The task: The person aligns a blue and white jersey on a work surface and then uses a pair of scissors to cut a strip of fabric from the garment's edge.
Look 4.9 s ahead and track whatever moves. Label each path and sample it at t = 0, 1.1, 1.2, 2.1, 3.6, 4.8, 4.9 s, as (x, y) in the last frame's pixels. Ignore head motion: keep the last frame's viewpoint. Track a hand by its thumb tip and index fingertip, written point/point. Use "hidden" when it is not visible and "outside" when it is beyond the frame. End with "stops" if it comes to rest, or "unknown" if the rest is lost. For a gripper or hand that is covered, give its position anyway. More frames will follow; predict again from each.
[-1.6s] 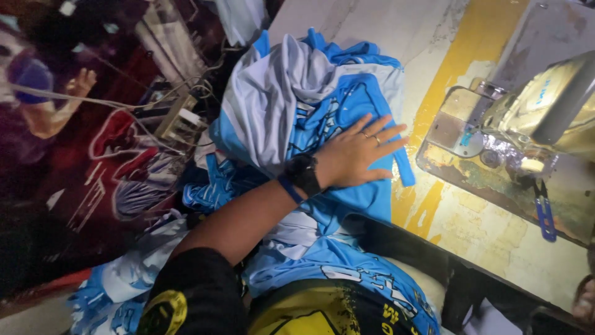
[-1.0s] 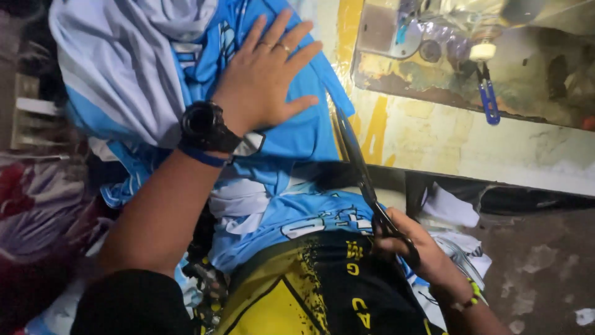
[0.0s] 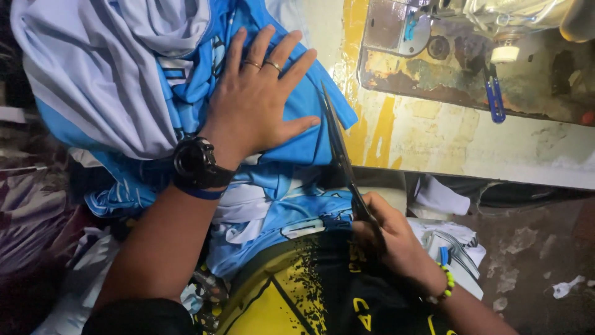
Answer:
blue and white jersey: (177, 84) (174, 78) (173, 76) (176, 69) (194, 108) (196, 109) (185, 120)
large black-handled scissors: (350, 179) (341, 166) (340, 161) (382, 167) (406, 190) (396, 219) (404, 195)
left hand: (318, 119)/(314, 50) (318, 121)/(311, 42) (320, 121)/(310, 39) (305, 122)/(287, 29) (342, 171)/(350, 154) (312, 238)/(324, 176) (317, 161)/(311, 153)
right hand: (353, 225)/(359, 222) (341, 210)/(347, 213) (337, 202)/(349, 209) (398, 215)/(397, 213) (393, 236)/(404, 235) (403, 262)/(413, 258) (403, 242)/(417, 241)

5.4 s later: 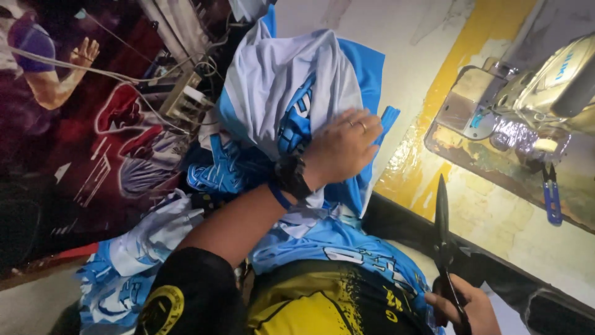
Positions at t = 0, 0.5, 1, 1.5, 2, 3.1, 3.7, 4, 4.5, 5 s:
large black-handled scissors: (443, 247) (431, 242) (420, 230) (417, 223) (413, 221) (432, 177) (436, 170) stops
left hand: (376, 146)/(384, 129) (379, 141)/(383, 107) (363, 122)/(368, 121) (375, 140)/(375, 124) (372, 136)/(382, 110) (372, 148)/(371, 134) stops
right hand: (423, 294)/(438, 301) (412, 285)/(428, 291) (405, 276)/(420, 286) (403, 269)/(420, 278) (398, 264)/(414, 272) (422, 222)/(429, 228) (425, 214)/(435, 226) stops

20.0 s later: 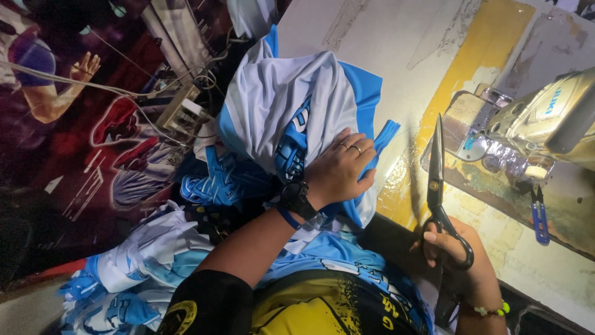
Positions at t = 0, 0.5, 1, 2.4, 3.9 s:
large black-handled scissors: (435, 189) (436, 189) (435, 189) (386, 227) (381, 212)
right hand: (423, 232)/(432, 244) (423, 233)/(431, 241) (423, 232)/(431, 242) (376, 273)/(385, 275) (373, 249)/(385, 258)

